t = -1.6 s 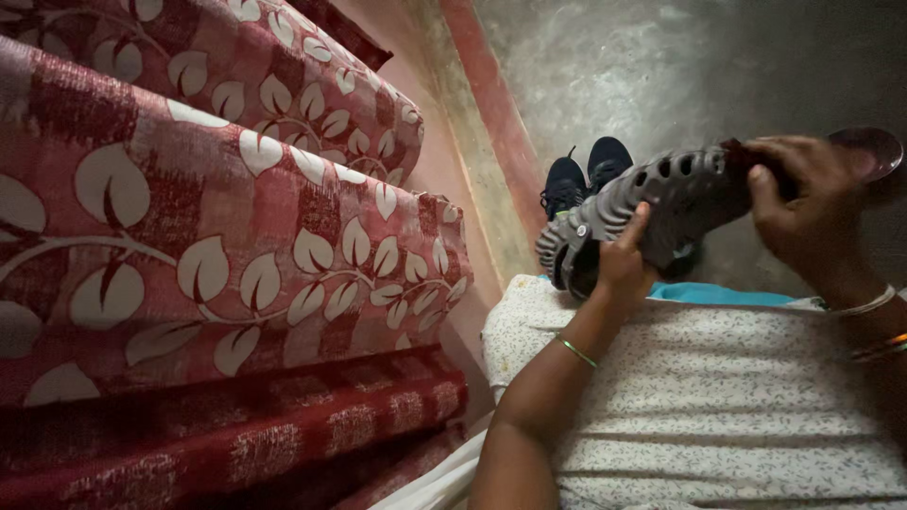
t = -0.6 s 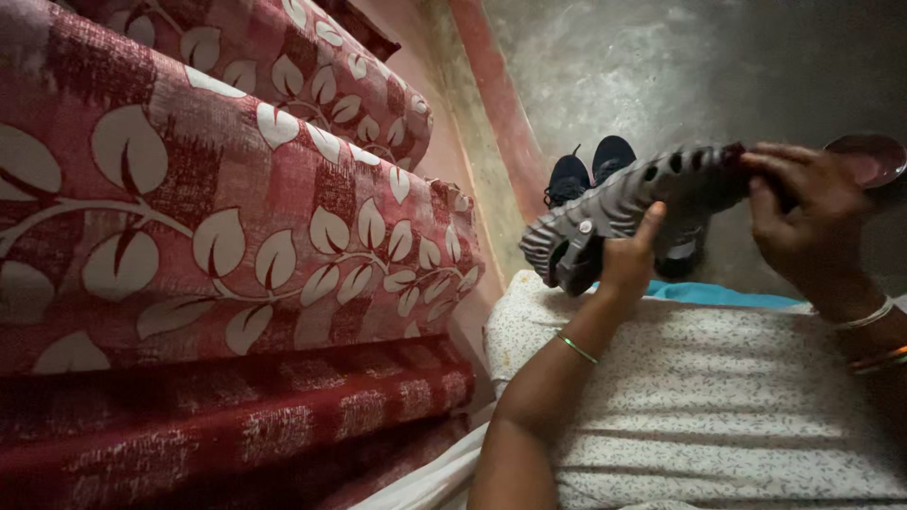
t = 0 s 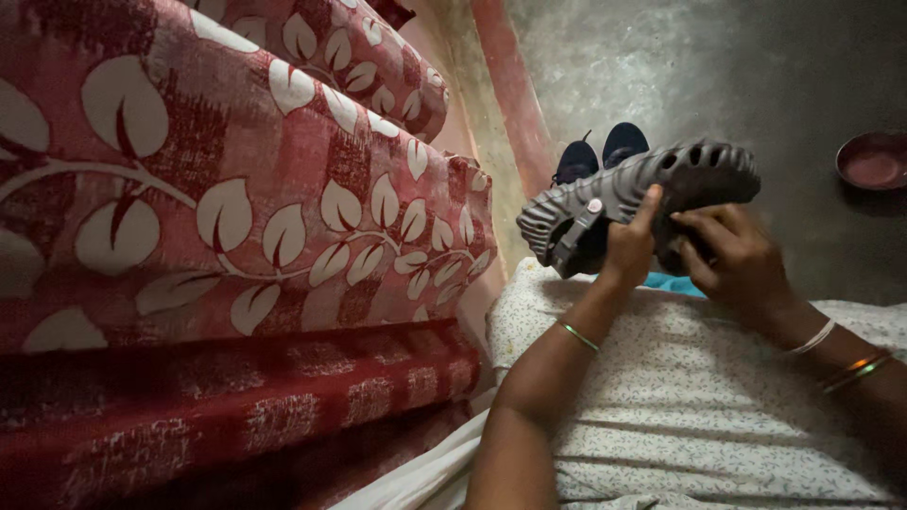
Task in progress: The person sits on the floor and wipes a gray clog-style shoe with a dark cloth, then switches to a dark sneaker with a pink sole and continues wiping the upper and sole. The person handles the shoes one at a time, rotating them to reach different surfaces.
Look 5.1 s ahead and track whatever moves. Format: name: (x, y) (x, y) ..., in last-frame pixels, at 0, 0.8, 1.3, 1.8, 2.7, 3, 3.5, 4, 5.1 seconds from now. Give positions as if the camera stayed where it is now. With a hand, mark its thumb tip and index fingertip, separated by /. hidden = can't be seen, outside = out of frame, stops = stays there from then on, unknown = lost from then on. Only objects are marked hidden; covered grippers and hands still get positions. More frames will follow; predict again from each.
gray clog shoe: (635, 198) (645, 208) (664, 210) (656, 212) (668, 215) (667, 214) (669, 217) (677, 221) (678, 215)
dark maroon cloth: (683, 238) (713, 196) (799, 169) (717, 211) (738, 194) (706, 214) (755, 193) (703, 210) (689, 236)
left hand: (649, 196)/(664, 199) (702, 229)/(706, 191) (714, 239)/(724, 214) (715, 232)/(728, 199) (723, 245)/(730, 221) (726, 251)/(731, 225) (725, 255)/(728, 238) (721, 255)/(724, 225) (709, 244)/(715, 230)
right hand: (685, 243)/(680, 219) (710, 221)/(704, 195) (798, 182)/(798, 155) (723, 224)/(719, 199) (749, 204)/(740, 187) (712, 231)/(704, 213) (758, 199)/(753, 181) (707, 234)/(696, 211) (696, 248)/(686, 228)

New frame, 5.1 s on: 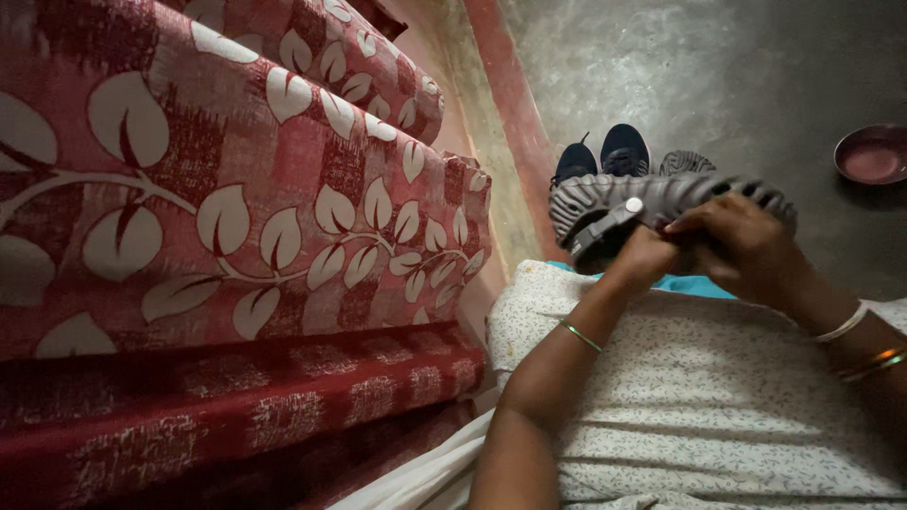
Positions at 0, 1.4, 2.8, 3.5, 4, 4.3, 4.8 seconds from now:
gray clog shoe: (669, 213) (719, 188) (721, 193) (723, 200) (691, 195) (679, 190) (708, 198)
dark maroon cloth: (677, 234) (864, 135) (751, 191) (807, 140) (735, 171) (689, 227) (770, 181)
left hand: (700, 241)/(705, 226) (624, 196)/(705, 191) (638, 189)/(725, 186) (620, 187)/(713, 170) (588, 192)/(680, 157) (586, 185)/(668, 153) (617, 189)/(693, 160)
right hand: (685, 245)/(674, 226) (857, 151)/(883, 116) (759, 198)/(757, 185) (819, 159)/(817, 126) (743, 203)/(736, 176) (718, 243)/(695, 218) (764, 194)/(769, 184)

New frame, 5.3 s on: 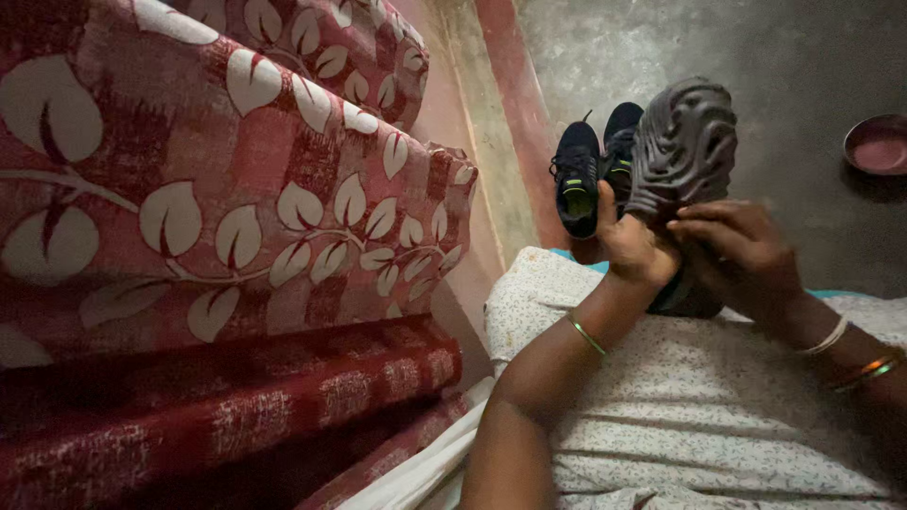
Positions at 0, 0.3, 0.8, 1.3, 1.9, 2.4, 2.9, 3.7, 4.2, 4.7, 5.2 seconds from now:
gray clog shoe: (682, 187) (673, 186) (680, 187) (664, 186) (673, 186) (659, 180) (644, 173) (594, 168) (611, 161) (626, 154) (662, 153)
dark maroon cloth: (682, 227) (753, 165) (687, 214) (719, 184) (652, 230) (714, 190) (681, 205) (661, 236) (677, 238) (686, 227) (715, 217)
left hand: (597, 179)/(674, 153) (579, 176)/(653, 139) (596, 182)/(668, 155) (570, 182)/(643, 141) (588, 182)/(662, 155) (563, 176)/(638, 139) (547, 177)/(610, 134) (504, 181)/(532, 141) (518, 169)/(583, 124) (593, 152)/(633, 153) (578, 168)/(632, 152)
right hand: (688, 247)/(683, 225) (747, 181)/(757, 168) (692, 226)/(687, 209) (728, 196)/(728, 186) (667, 258)/(661, 238) (722, 201)/(715, 192) (699, 230)/(692, 218) (672, 253)/(660, 235) (631, 267)/(662, 203) (658, 255)/(655, 213) (731, 252)/(709, 212)

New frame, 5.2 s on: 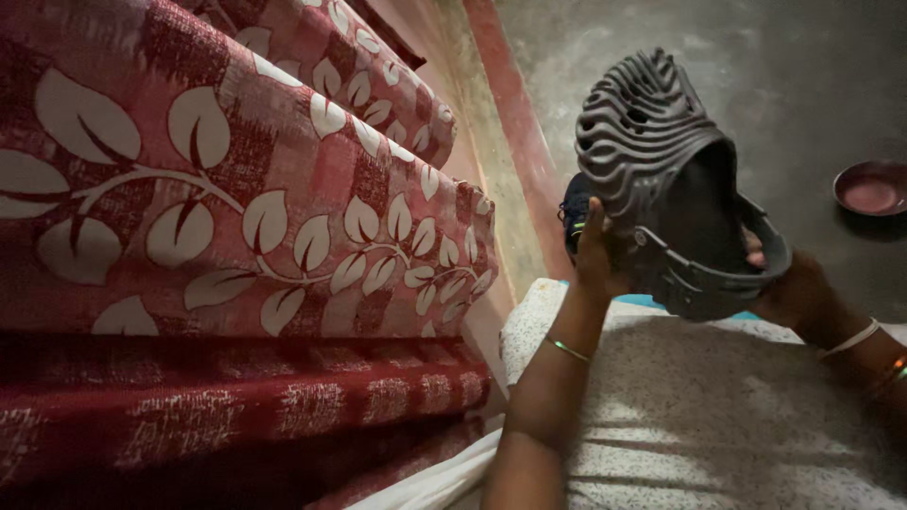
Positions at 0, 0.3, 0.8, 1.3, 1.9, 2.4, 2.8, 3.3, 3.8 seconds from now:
gray clog shoe: (673, 187) (646, 196) (684, 207) (682, 212) (677, 206) (666, 205) (671, 206) (668, 211) (609, 189)
dark maroon cloth: (727, 246) (744, 239) (792, 192) (767, 185) (759, 196) (700, 214) (741, 190) (743, 187) (723, 218)
left hand: (596, 201)/(645, 187) (578, 202)/(631, 182) (652, 207)/(676, 205) (672, 212)/(664, 185) (681, 219)/(662, 184) (668, 216)/(655, 188) (657, 224)/(659, 192) (620, 209)/(656, 205) (568, 199)/(597, 178)
right hand: (744, 277)/(722, 241) (708, 256)/(715, 216) (755, 206)/(765, 182) (771, 190)/(762, 173) (746, 196)/(748, 184) (705, 238)/(701, 216) (747, 194)/(747, 181) (747, 212)/(750, 184) (729, 221)/(723, 201)

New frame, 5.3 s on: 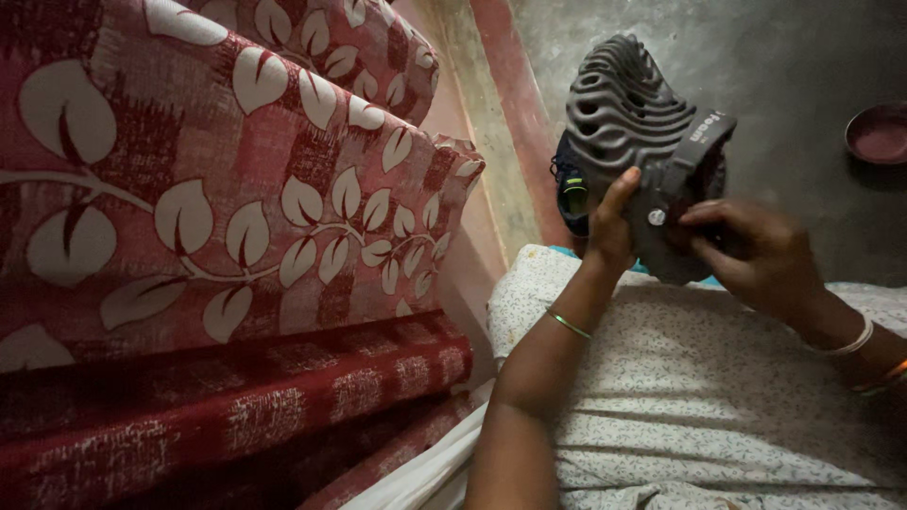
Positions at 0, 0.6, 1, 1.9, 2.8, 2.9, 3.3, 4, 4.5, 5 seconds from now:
gray clog shoe: (648, 153) (658, 160) (673, 152) (635, 149) (589, 175) (575, 171) (608, 178) (575, 171) (619, 178) (595, 178)
dark maroon cloth: (692, 224) (729, 227) (750, 179) (719, 240) (671, 204) (676, 203) (697, 190) (684, 196) (643, 225) (626, 226)
left hand: (632, 170)/(659, 165) (617, 173)/(650, 173) (633, 170)/(665, 171) (602, 165)/(638, 154) (534, 165)/(554, 145) (523, 166)/(541, 145) (563, 169)/(588, 147) (517, 170)/(540, 145) (582, 166)/(616, 150) (558, 169)/(581, 153)
right hand: (693, 240)/(689, 218) (742, 238)/(719, 224) (746, 193)/(742, 193) (712, 243)/(701, 234) (680, 227)/(674, 209) (688, 228)/(672, 208) (710, 209)/(708, 191) (705, 209)/(695, 191) (656, 247)/(645, 226) (657, 251)/(632, 228)

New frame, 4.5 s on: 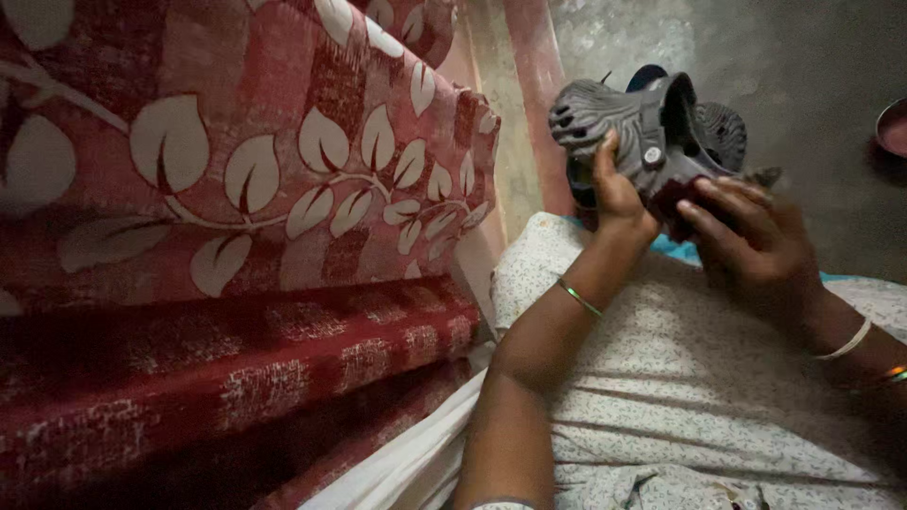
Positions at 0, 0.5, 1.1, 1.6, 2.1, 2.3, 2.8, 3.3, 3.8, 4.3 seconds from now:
gray clog shoe: (652, 150) (624, 149) (644, 139) (778, 83) (759, 108) (745, 131) (736, 120) (734, 136) (714, 155) (685, 203)
dark maroon cloth: (680, 203) (658, 203) (798, 160) (829, 172) (777, 170) (761, 183) (750, 170) (746, 188) (738, 187) (820, 97)
dark sneaker with pink sole: (649, 78) (649, 78) (649, 78) (649, 78) (649, 78) (649, 78) (672, 92) (680, 90) (699, 57) (711, 102)
left hand: (611, 134)/(650, 119) (584, 135)/(611, 120) (588, 118)/(618, 105) (693, 117)/(694, 116) (650, 162)/(620, 161) (650, 163)/(629, 155) (675, 169)/(660, 169) (671, 132)/(664, 123) (637, 71)/(655, 67) (648, 129)/(663, 120)
right hand: (690, 228)/(684, 204) (688, 233)/(666, 205) (784, 178)/(822, 92) (810, 183)/(830, 168) (764, 180)/(776, 168) (753, 192)/(762, 174) (742, 176)/(744, 164) (745, 192)/(742, 178) (736, 197)/(734, 167) (808, 129)/(817, 106)

